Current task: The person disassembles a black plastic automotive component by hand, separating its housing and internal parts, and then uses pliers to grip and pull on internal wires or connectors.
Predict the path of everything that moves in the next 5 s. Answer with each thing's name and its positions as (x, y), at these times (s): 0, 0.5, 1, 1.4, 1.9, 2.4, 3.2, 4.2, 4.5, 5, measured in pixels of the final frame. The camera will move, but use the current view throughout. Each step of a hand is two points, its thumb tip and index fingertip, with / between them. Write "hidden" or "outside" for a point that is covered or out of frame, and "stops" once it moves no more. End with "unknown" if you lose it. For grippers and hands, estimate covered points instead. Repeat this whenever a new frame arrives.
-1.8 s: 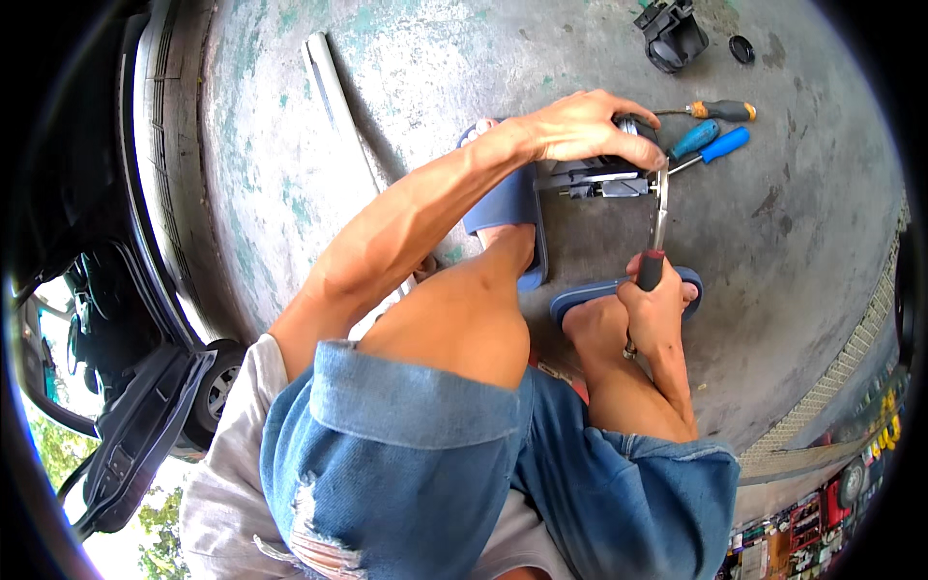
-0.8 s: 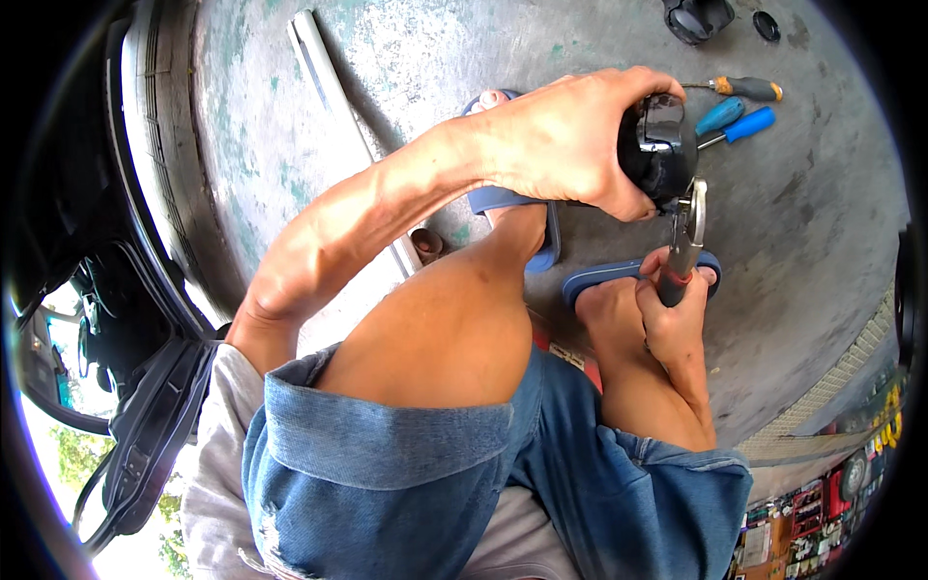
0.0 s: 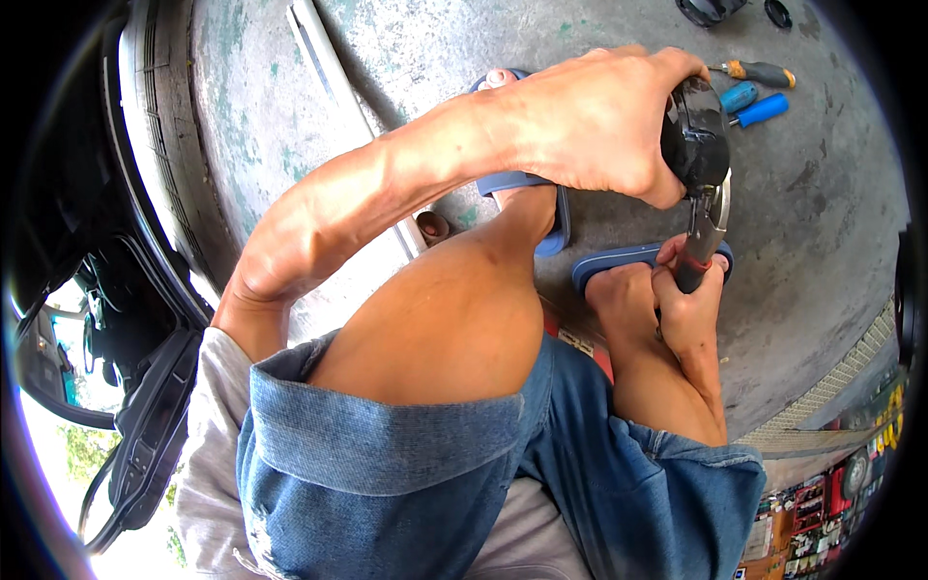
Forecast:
black plastic automotive component with metal pin: (695, 138) (704, 145) (704, 155) (696, 148) (704, 154) (669, 115) (619, 116) (588, 67) (596, 81) (629, 78)
locking pliers with red and black grip: (700, 246) (702, 248) (700, 241) (693, 240) (696, 241) (686, 222) (664, 209) (634, 199) (627, 202) (643, 197)
left hand: (664, 184)/(681, 89) (664, 184)/(676, 86) (662, 183)/(677, 93) (657, 186)/(668, 92) (658, 170)/(678, 86) (649, 166)/(688, 71) (624, 155)/(643, 84) (577, 111)/(630, 26) (590, 125)/(636, 48) (619, 119)/(653, 51)
right hand: (662, 271)/(663, 259) (665, 271)/(664, 260) (664, 270)/(664, 258) (659, 269)/(659, 257) (662, 268)/(662, 257) (662, 256)/(665, 241) (650, 253)/(650, 237) (633, 276)/(625, 233) (625, 278)/(612, 240) (630, 271)/(626, 232)

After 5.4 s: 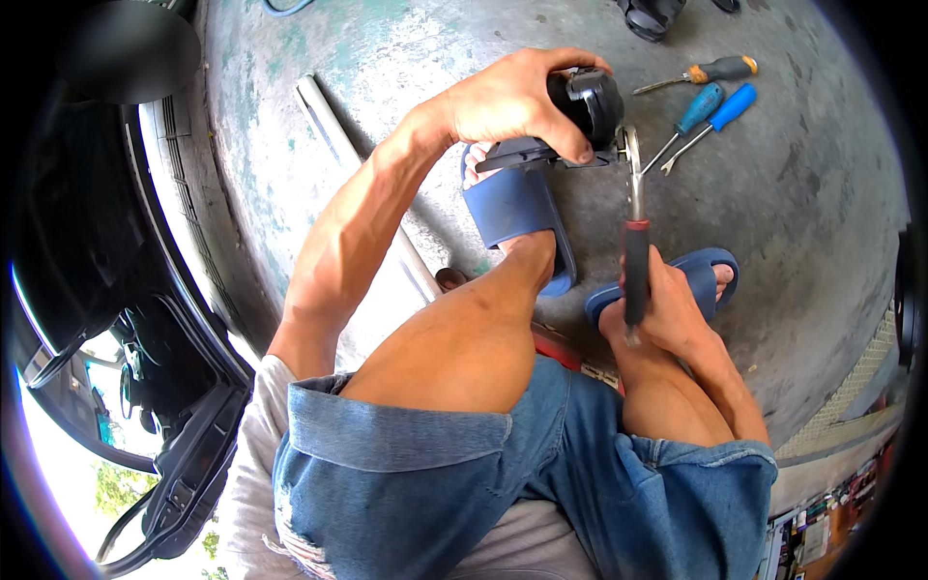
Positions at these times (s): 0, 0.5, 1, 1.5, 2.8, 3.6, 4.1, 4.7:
black plastic automotive component with metal pin: (580, 116) (535, 96) (575, 84) (684, 123) (711, 202) (715, 205) (669, 225) (651, 227)
locking pliers with red and black grip: (637, 222) (640, 177) (808, 239) (802, 212) stops
left hand: (576, 153)/(600, 83) (547, 137)/(565, 61) (586, 144)/(592, 14) (662, 194)/(687, 19) (681, 253)/(736, 128) (682, 249)/(697, 145) (706, 207)/(697, 187) (691, 173)/(689, 203)
right hand: (633, 290)/(627, 257) (638, 311)/(624, 275) (774, 292)/(775, 264) (752, 277)/(761, 261) (708, 255)/(744, 137) (713, 258)/(744, 143) (744, 177)/(706, 144) (719, 163)/(687, 148)

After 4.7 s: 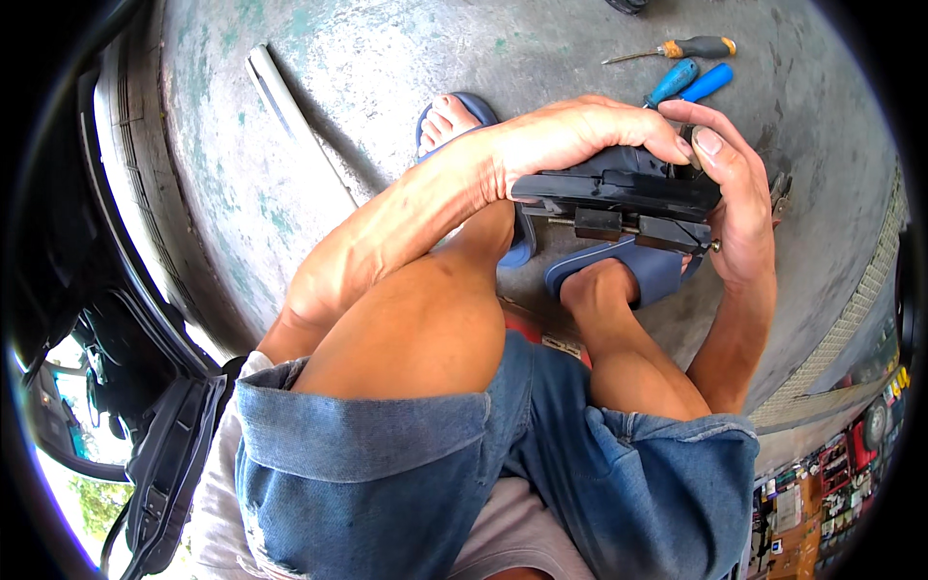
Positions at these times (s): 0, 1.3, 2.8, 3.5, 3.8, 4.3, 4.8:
black plastic automotive component with metal pin: (626, 196) (627, 165) (643, 211) (682, 219) stops
left hand: (674, 142)/(667, 174) (646, 91)/(665, 167) (690, 219)/(684, 183) (666, 270)/(686, 141) (669, 271)/(690, 139) (669, 267)/(693, 153) (665, 267)/(692, 152)
right hand: (704, 134)/(667, 118) (731, 214)/(700, 96) (796, 215)/(718, 105) (754, 187)/(702, 128) (743, 187)/(692, 154) (726, 166)/(690, 165) (720, 162)/(694, 169)

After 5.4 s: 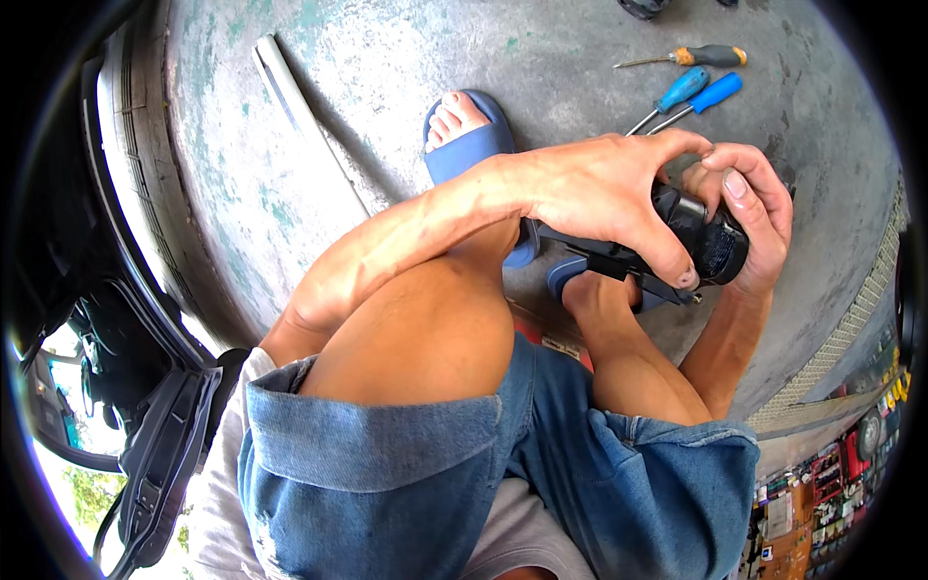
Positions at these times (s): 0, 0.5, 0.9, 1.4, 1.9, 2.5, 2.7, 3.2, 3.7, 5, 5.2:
black plastic automotive component with metal pin: (686, 236) (680, 248) (677, 249) (678, 250) (676, 249) (651, 257) (647, 253) (659, 250) (688, 216) (692, 174) (700, 175)
left hand: (676, 279)/(697, 173) (674, 290)/(691, 190) (662, 291)/(688, 184) (669, 293)/(687, 212) (663, 286)/(686, 210) (682, 275)/(689, 202) (702, 237)/(685, 203) (700, 135)/(685, 182) (666, 82)/(686, 138) (653, 235)/(706, 121) (656, 236)/(709, 122)
right hand: (738, 177)/(706, 155) (751, 161)/(710, 177) (744, 166)/(716, 194) (737, 167)/(707, 179) (749, 158)/(705, 180) (743, 148)/(716, 185) (736, 144)/(709, 175) (766, 165)/(724, 173) (809, 220)/(776, 209) (713, 304)/(735, 279) (722, 296)/(741, 273)

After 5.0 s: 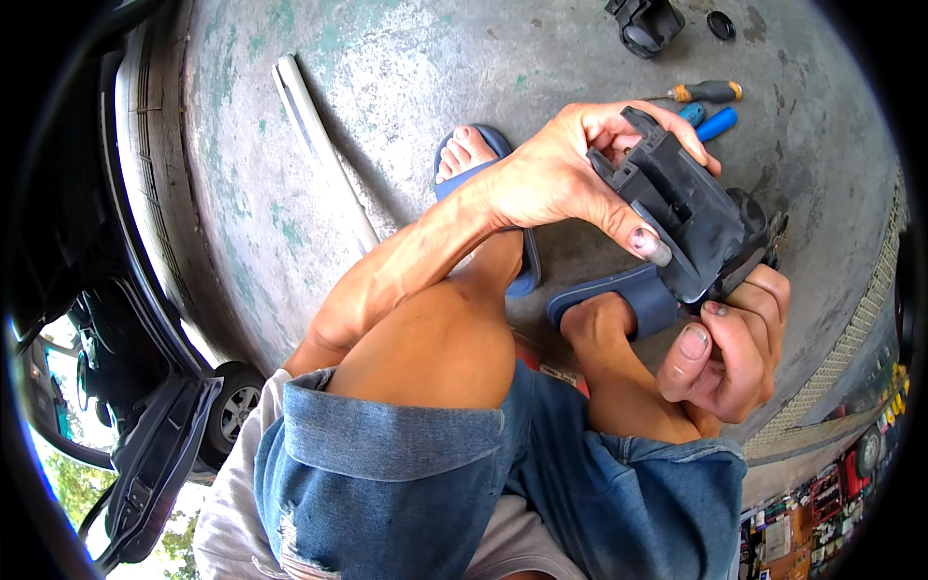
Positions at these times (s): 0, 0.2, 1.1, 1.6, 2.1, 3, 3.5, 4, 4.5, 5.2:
black plastic automotive component with metal pin: (682, 210) (689, 212) (686, 197) (672, 204) (652, 160) (654, 159) (650, 158) (652, 157) (659, 138) (664, 167)
left hand: (645, 267)/(697, 159) (647, 268)/(700, 160) (662, 251)/(694, 157) (681, 193)/(664, 140) (633, 98)/(635, 102) (634, 95)/(640, 101) (630, 92)/(638, 102) (633, 96)/(634, 100) (648, 187)/(643, 83) (660, 219)/(664, 114)
right hand: (699, 330)/(719, 306) (707, 323)/(725, 301) (720, 300)/(734, 277) (777, 282)/(773, 231) (708, 251)/(724, 157) (677, 235)/(722, 162) (675, 232)/(719, 161) (669, 238)/(716, 161) (662, 242)/(740, 157) (668, 241)/(705, 162)

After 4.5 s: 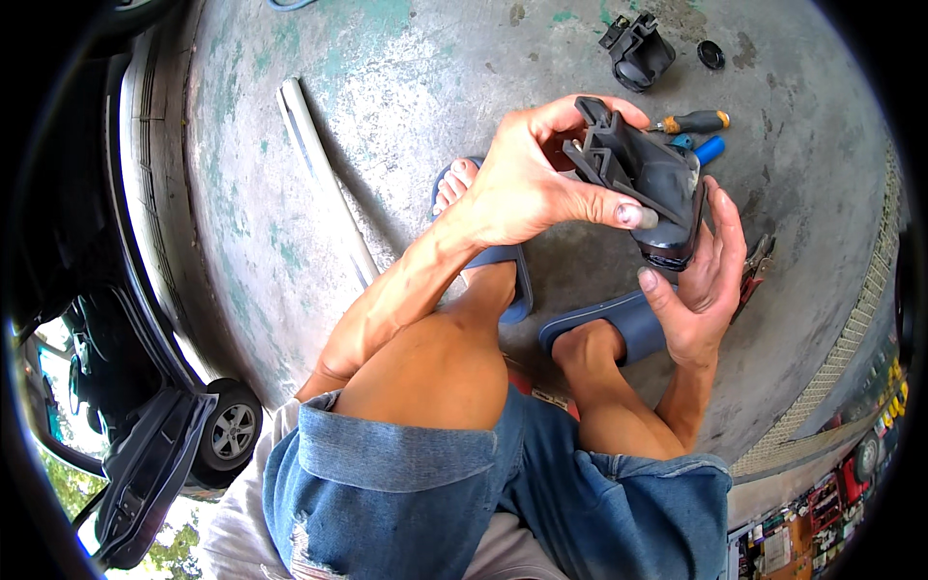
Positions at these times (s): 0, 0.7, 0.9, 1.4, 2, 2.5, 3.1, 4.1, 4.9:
black plastic automotive component with metal pin: (645, 177) (650, 203) (658, 225) (674, 238) (673, 230) (672, 233) (671, 243) (674, 229) (631, 196)
left hand: (634, 225)/(632, 125) (644, 254)/(651, 154) (645, 275)/(660, 176) (642, 284)/(670, 195) (650, 272)/(660, 188) (642, 281)/(663, 192) (635, 287)/(669, 223) (641, 276)/(657, 194) (621, 142)/(641, 156)
right hand: (647, 273)/(723, 191) (653, 272)/(690, 195) (676, 291)/(661, 226) (718, 269)/(676, 215) (705, 259)/(657, 215) (704, 256)/(669, 215) (713, 257)/(680, 213) (713, 259)/(673, 217) (700, 227)/(625, 225)

